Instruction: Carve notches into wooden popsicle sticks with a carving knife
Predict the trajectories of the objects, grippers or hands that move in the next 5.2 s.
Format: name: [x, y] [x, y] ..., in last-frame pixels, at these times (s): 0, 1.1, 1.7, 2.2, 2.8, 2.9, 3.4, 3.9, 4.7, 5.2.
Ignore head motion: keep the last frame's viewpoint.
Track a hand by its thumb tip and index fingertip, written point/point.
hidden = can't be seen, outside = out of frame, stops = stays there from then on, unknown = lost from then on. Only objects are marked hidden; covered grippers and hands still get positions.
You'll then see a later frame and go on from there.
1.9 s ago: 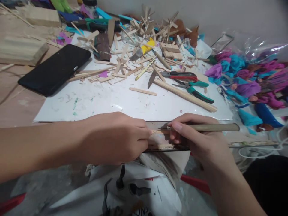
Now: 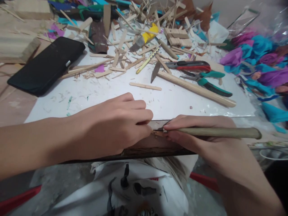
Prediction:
carving knife with olive wooden handle: [207, 132] [207, 135] [209, 135] [221, 133] [211, 128] [208, 127] [205, 122] [203, 121] [209, 120] [230, 147]
left hand: [136, 130]/[142, 137] [142, 130]/[132, 139] [134, 130]/[133, 138] [134, 129]/[134, 139] [137, 129]/[136, 137] [137, 130]/[137, 138] [137, 130]/[133, 139] [139, 132]/[134, 143] [133, 130]/[135, 139] [142, 132]/[142, 137]
right hand: [163, 132]/[164, 133] [163, 132]/[167, 136] [167, 132]/[170, 136] [172, 129]/[174, 133] [167, 125]/[171, 139] [165, 124]/[169, 139] [165, 120]/[170, 135] [164, 120]/[169, 131] [175, 120]/[175, 127] [180, 140]/[182, 141]

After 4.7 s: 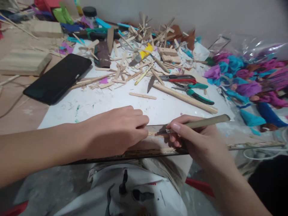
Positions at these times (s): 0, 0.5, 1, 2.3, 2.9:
carving knife with olive wooden handle: [194, 125] [208, 145] [206, 137] hidden [192, 125]
left hand: [133, 135]/[135, 142] [141, 136]/[140, 140] [140, 137]/[144, 137] [139, 134]/[138, 137] [144, 132]/[143, 140]
right hand: [168, 124]/[169, 131] [172, 142]/[173, 142] [174, 136]/[177, 144] unknown

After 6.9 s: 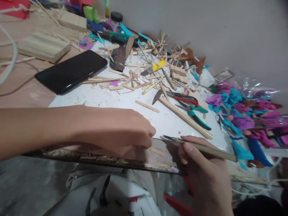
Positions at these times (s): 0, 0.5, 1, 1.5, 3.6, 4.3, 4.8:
carving knife with olive wooden handle: [199, 148] [193, 167] [213, 167] [202, 164] [178, 160] [177, 159] [179, 158]
wooden popsicle stick: [153, 150] [157, 148] hidden hidden hidden [143, 141] [144, 141]
left hand: [142, 151]/[131, 151] [144, 166]/[145, 179] [152, 154]/[143, 157] [145, 147]/[136, 149] unknown
right hand: [183, 142]/[182, 139] [175, 156]/[172, 147] [200, 166]/[211, 147] [196, 162]/[199, 148] [164, 155]/[159, 150] [165, 155]/[159, 149] [165, 153]/[160, 146]

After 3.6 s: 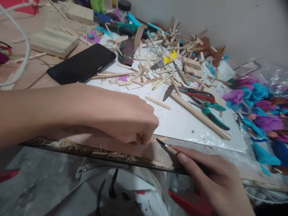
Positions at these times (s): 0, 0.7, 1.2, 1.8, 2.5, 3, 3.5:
carving knife with olive wooden handle: [193, 162] [192, 161] [193, 159] [194, 161] [195, 158] [194, 158] [193, 170]
right hand: [176, 155]/[170, 150] [177, 155]/[170, 149] [177, 154]/[171, 146] [177, 155]/[173, 150] [180, 154]/[173, 148] [182, 153]/[173, 151] [185, 165]/[170, 155]

